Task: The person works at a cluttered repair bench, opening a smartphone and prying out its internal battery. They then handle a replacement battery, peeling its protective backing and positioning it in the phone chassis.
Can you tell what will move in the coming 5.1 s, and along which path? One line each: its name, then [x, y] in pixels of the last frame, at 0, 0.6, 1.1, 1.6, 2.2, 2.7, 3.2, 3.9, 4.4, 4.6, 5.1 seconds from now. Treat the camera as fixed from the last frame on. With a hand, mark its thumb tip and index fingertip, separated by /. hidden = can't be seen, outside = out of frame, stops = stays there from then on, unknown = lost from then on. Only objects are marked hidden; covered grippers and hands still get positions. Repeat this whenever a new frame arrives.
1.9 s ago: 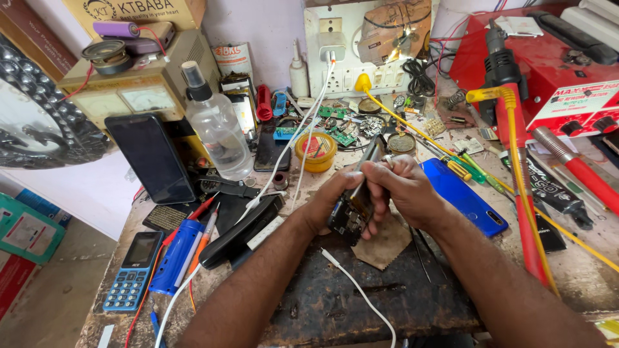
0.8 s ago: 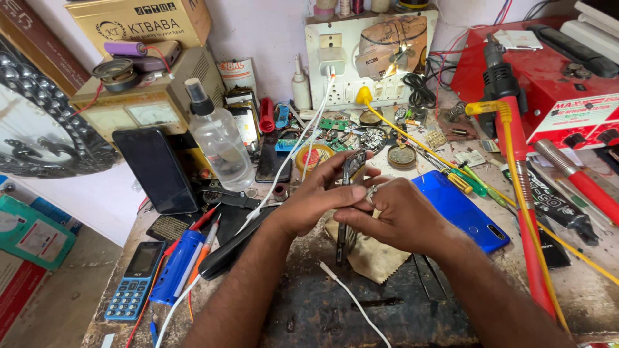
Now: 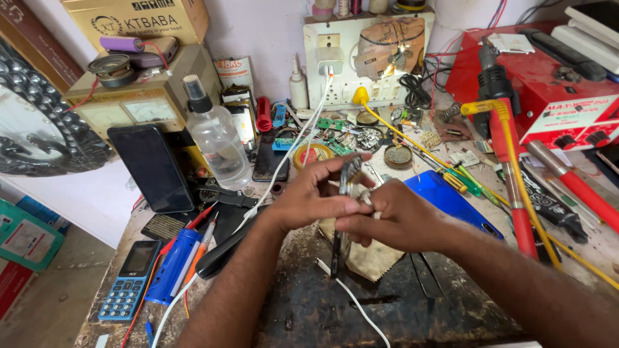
opened black smartphone chassis: [342, 215] [363, 208] [374, 207] [390, 214] [388, 216] [383, 212] [386, 227] [392, 215] stops
silver phone battery with yellow edges: hidden [369, 210] [380, 207] [397, 214] [397, 215] [389, 211] [391, 218] [400, 215] [406, 219] stops
left hand: [354, 206]/[368, 157] [370, 194]/[383, 155] [384, 193]/[390, 152] [393, 195]/[405, 165] [387, 186]/[401, 168] [381, 177]/[395, 169] [404, 201]/[406, 181] [406, 208]/[411, 170] [408, 204]/[411, 171] [407, 203]/[411, 171] [406, 208]/[413, 185]
right hand: [345, 224]/[361, 235] [367, 217]/[380, 235] [382, 213]/[405, 230] [400, 224]/[423, 241] [401, 210]/[418, 234] [389, 203]/[399, 222] [387, 230]/[401, 241] [405, 233]/[430, 244] [413, 228]/[436, 237] [411, 228]/[435, 238] [414, 231]/[441, 241]

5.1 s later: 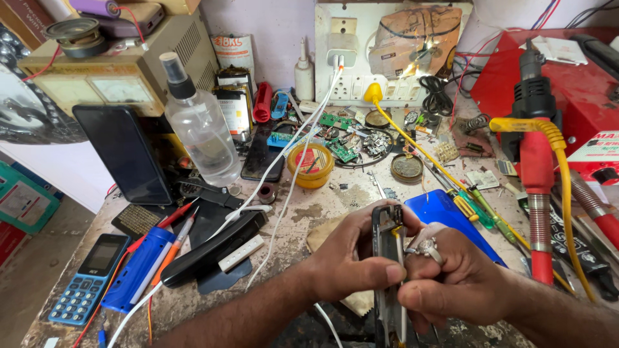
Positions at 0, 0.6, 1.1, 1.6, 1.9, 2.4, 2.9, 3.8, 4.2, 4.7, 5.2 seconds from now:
opened black smartphone chassis: [386, 273] [385, 277] [384, 278] [384, 277] [382, 276] [405, 236] [365, 201] [346, 213] [339, 210] [337, 207] [316, 197]
silver phone battery with yellow edges: [401, 282] [399, 280] [399, 280] [401, 276] [399, 273] [497, 207] [414, 172] [393, 191] [389, 188] [377, 189] [427, 185]
left hand: [401, 275]/[414, 232] [390, 263]/[411, 229] [385, 261]/[412, 228] [380, 256]/[414, 231] [380, 252]/[412, 227] [343, 199]/[369, 190] [357, 180]/[366, 176] [354, 204]/[354, 182] [345, 203]/[349, 178] [345, 198]/[343, 172] [319, 181]/[320, 168]
right hand: [408, 293]/[441, 309] [408, 280]/[433, 303] [408, 279]/[435, 304] [410, 273]/[441, 302] [409, 270]/[436, 296] [515, 177]/[520, 219] [440, 163]/[455, 188] [398, 133]/[357, 155] [383, 120]/[332, 146] [390, 148]/[347, 159] [446, 149]/[409, 152]

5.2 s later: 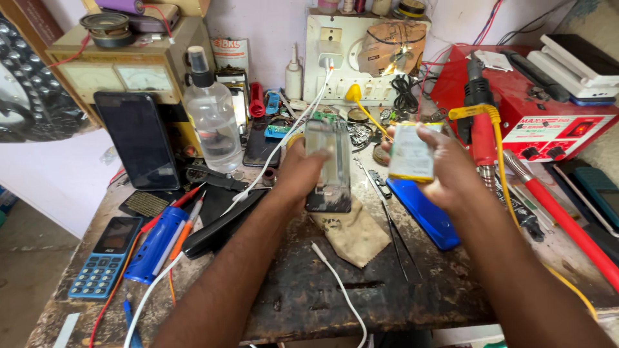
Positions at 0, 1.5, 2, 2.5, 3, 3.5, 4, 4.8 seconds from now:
opened black smartphone chassis: [328, 166] [300, 237] [293, 237] [298, 198] [272, 182] [311, 214] [321, 220] [338, 209]
silver phone battery with yellow edges: [413, 153] [393, 218] [355, 226] [374, 237] [369, 244] [372, 238] [378, 234] [398, 235]
left hand: [333, 152]/[329, 144] [298, 210]/[299, 195] [283, 215]/[278, 196] [283, 177]/[279, 159] [256, 162]/[251, 145] [301, 190]/[297, 173] [314, 204]/[303, 185] [371, 241]/[359, 226]
right hand: [428, 122]/[399, 128] [395, 209]/[386, 196] [366, 236]/[350, 215] [386, 179]/[383, 165] [316, 199]/[329, 160] [356, 195]/[360, 170] [387, 262]/[364, 217] [399, 247]/[395, 213]

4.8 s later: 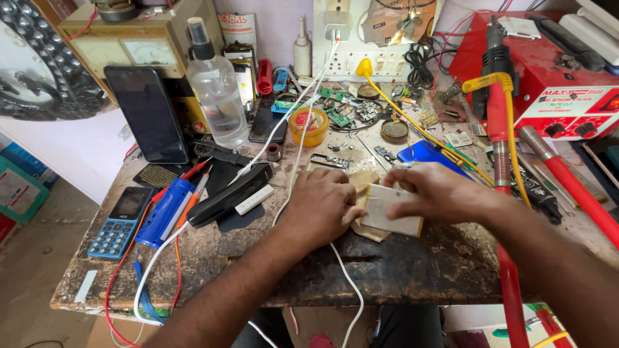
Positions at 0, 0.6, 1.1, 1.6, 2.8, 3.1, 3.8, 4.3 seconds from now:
silver phone battery with yellow edges: [392, 210] [385, 124] [365, 131] [371, 131] [374, 143] [371, 146] [375, 146] [359, 134]
left hand: [360, 213]/[350, 198] [374, 118]/[376, 103] [359, 110]/[361, 111] [366, 121]/[369, 115] [382, 139]/[390, 124] [374, 149]/[388, 128] [379, 147]/[392, 124] [357, 120]/[370, 120]
right hand: [390, 220]/[389, 187] [395, 118]/[390, 112] [379, 119]/[374, 121] [386, 118]/[381, 120] [381, 112]/[387, 108] [370, 123]/[374, 114] [380, 116]/[385, 110] [399, 101]/[400, 92]

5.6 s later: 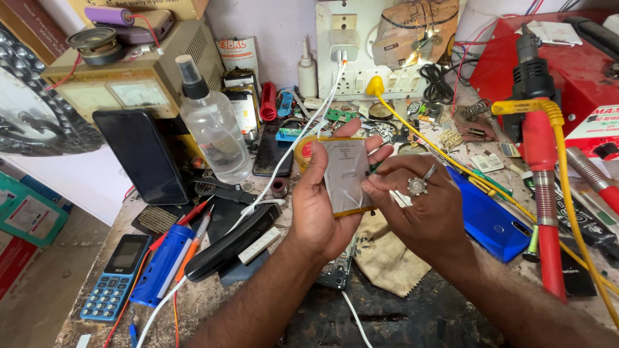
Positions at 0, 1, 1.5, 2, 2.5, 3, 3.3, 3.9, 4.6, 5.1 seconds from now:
silver phone battery with yellow edges: [346, 176] [326, 173] [325, 176] [327, 183] [331, 176] [387, 179] [383, 180] [369, 173] [369, 170] [389, 177]
left hand: [309, 145]/[356, 124] [275, 152]/[316, 127] [272, 159]/[315, 133] [277, 168]/[321, 143] [289, 150]/[319, 128] [349, 153]/[394, 145] [351, 160]/[387, 142] [318, 157]/[371, 140] [323, 158]/[373, 139] [346, 161]/[399, 141]
right hand: [369, 188]/[375, 182] [360, 187]/[367, 188] [343, 208]/[353, 207] [352, 202]/[355, 200] [371, 181]/[374, 167] [417, 153]/[419, 145] [410, 150]/[421, 149] [394, 158]/[403, 158] [358, 190]/[367, 188] [373, 175]/[383, 173]

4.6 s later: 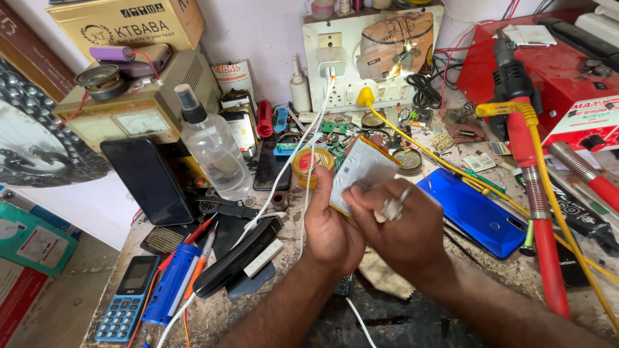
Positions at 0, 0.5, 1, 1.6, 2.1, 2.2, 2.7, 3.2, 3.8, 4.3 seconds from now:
silver phone battery with yellow edges: [363, 176] [381, 181] [375, 186] [364, 176] [390, 167] [393, 168] [387, 175] [397, 178] [393, 166] [378, 180]
left hand: [319, 168]/[364, 147] [340, 169]/[389, 147] [318, 172]/[383, 146] [336, 167]/[354, 133] [380, 188]/[384, 171] [382, 189]/[387, 173] [375, 189]/[359, 158] [370, 179]/[374, 174] [362, 167]/[368, 161] [361, 170]/[367, 171]
right hand: [354, 196]/[361, 193] [366, 181]/[375, 178] [363, 187]/[372, 183] [386, 164]/[400, 141] [399, 168]/[402, 150] [403, 163]/[403, 151] [407, 159]/[402, 154] [394, 182]/[393, 162] [397, 172]/[401, 164] [387, 179]/[380, 171]

